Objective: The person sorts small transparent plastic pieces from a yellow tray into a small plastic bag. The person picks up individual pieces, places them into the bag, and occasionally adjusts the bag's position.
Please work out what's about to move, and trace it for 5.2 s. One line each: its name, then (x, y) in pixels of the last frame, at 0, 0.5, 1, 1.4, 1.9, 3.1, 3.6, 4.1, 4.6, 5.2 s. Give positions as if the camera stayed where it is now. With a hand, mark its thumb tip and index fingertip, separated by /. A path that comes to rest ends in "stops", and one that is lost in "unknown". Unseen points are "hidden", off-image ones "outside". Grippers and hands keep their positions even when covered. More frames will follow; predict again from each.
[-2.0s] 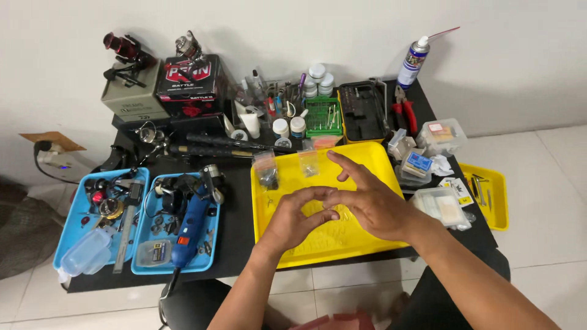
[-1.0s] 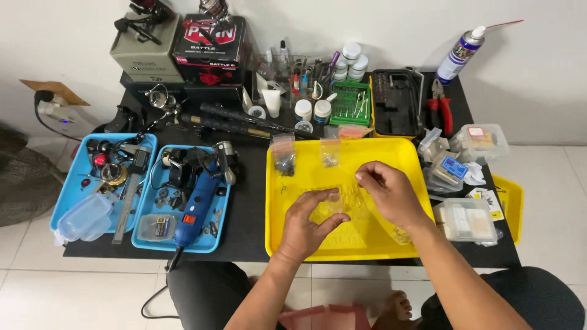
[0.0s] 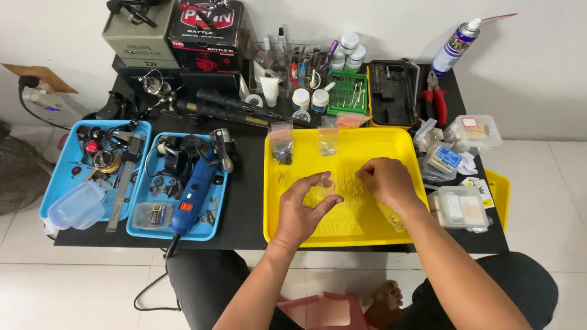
small clear zip bag: (328, 187) (327, 187) (330, 187) (326, 185) (324, 185) (320, 181) (326, 185) (318, 182) (314, 179) (321, 183)
left hand: (339, 199)/(328, 174) (340, 200)/(328, 174) (340, 200)/(329, 178) (338, 198)/(325, 173) (337, 197)/(322, 173) (334, 194)/(318, 171) (339, 198)/(326, 176) (333, 194)/(317, 171) (328, 189)/(311, 166) (335, 195)/(319, 172)
right hand: (360, 171)/(360, 172) (355, 166)/(354, 166) (333, 181)/(330, 180) (353, 166)/(352, 166) (350, 171)/(350, 178) (347, 173)/(345, 185) (338, 166)/(334, 169) (342, 160)/(340, 162) (338, 174)/(338, 183) (327, 172)/(322, 169)

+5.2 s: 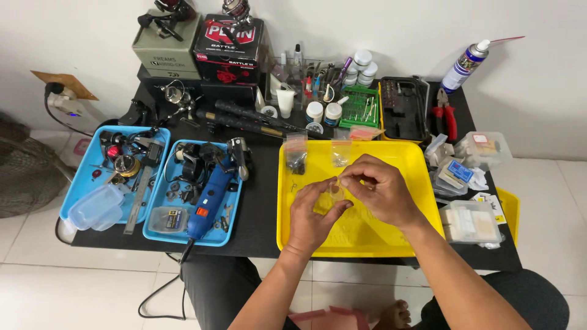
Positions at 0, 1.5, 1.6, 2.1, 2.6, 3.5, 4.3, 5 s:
small clear zip bag: (336, 192) (331, 189) (333, 189) (325, 185) (323, 185) (331, 189) (319, 184) (327, 185)
left hand: (349, 204)/(334, 181) (346, 201)/(330, 177) (347, 201)/(331, 178) (338, 196)/(321, 174) (338, 194)/(321, 172) (344, 200)/(328, 177) (333, 191)/(316, 170) (342, 196)/(326, 175)
right hand: (343, 181)/(338, 178) (345, 170)/(342, 170) (341, 174)/(335, 175) (350, 167)/(347, 166) (340, 186)/(340, 194) (338, 180)/(334, 181) (335, 185)/(336, 194) (333, 177)/(328, 176)

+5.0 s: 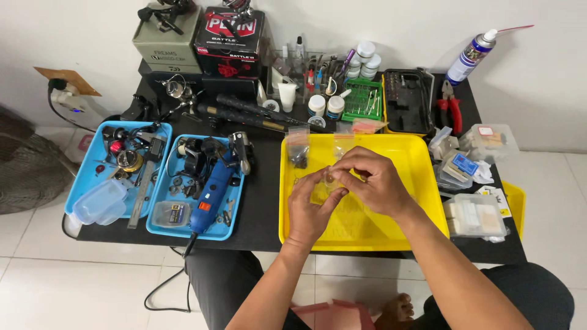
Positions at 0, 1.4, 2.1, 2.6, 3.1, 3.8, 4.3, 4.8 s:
small clear zip bag: (329, 180) (327, 181) (318, 177) (305, 189) stops
left hand: (344, 191)/(328, 170) (343, 191)/(324, 168) (330, 186)/(313, 165) (316, 198)/(302, 177) (319, 197)/(303, 176) (314, 193)/(297, 173) (313, 192)/(296, 173) (318, 196)/(302, 175)
right hand: (335, 172)/(330, 171) (340, 160)/(336, 161) (341, 163)/(341, 164) (324, 178)/(327, 188) (317, 170)/(314, 171) (330, 170)/(330, 171) (317, 180)/(320, 189) (311, 174)/(306, 172)

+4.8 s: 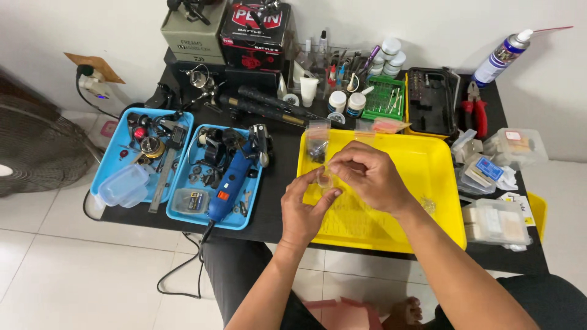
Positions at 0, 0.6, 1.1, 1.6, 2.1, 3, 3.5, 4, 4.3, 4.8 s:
small clear zip bag: (324, 180) (314, 177) (317, 176) (342, 186) (367, 189) (404, 205) (408, 209) (411, 216) (407, 226) (408, 244)
left hand: (336, 190)/(321, 168) (327, 183)/(311, 164) (331, 186)/(313, 165) (354, 199)/(339, 176) (385, 202)/(368, 171) (402, 199)/(404, 190) (406, 197)/(407, 196) (409, 215)/(411, 211) (400, 222)/(398, 217) (390, 236)/(390, 239)
right hand: (332, 168)/(327, 166) (341, 170)/(337, 173) (328, 176)/(333, 182) (355, 169)/(348, 173) (392, 185)/(383, 171) (412, 198)/(408, 193) (413, 200)/(413, 201) (417, 211)/(417, 215) (413, 226)/(413, 227) (419, 237)/(420, 240)

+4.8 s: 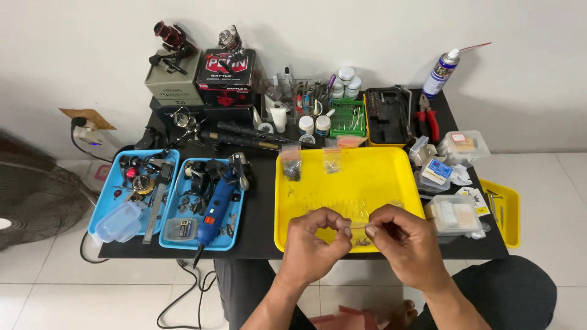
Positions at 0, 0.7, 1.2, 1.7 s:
small clear zip bag: (360, 236) (355, 243) (340, 218) (345, 162)
left hand: (345, 231)/(345, 233) (340, 240)/(339, 241) (326, 215)/(323, 212) (319, 211)/(318, 211)
right hand: (370, 229)/(371, 231) (365, 237)/(367, 236) (349, 211)/(348, 209) (344, 156)/(342, 156)

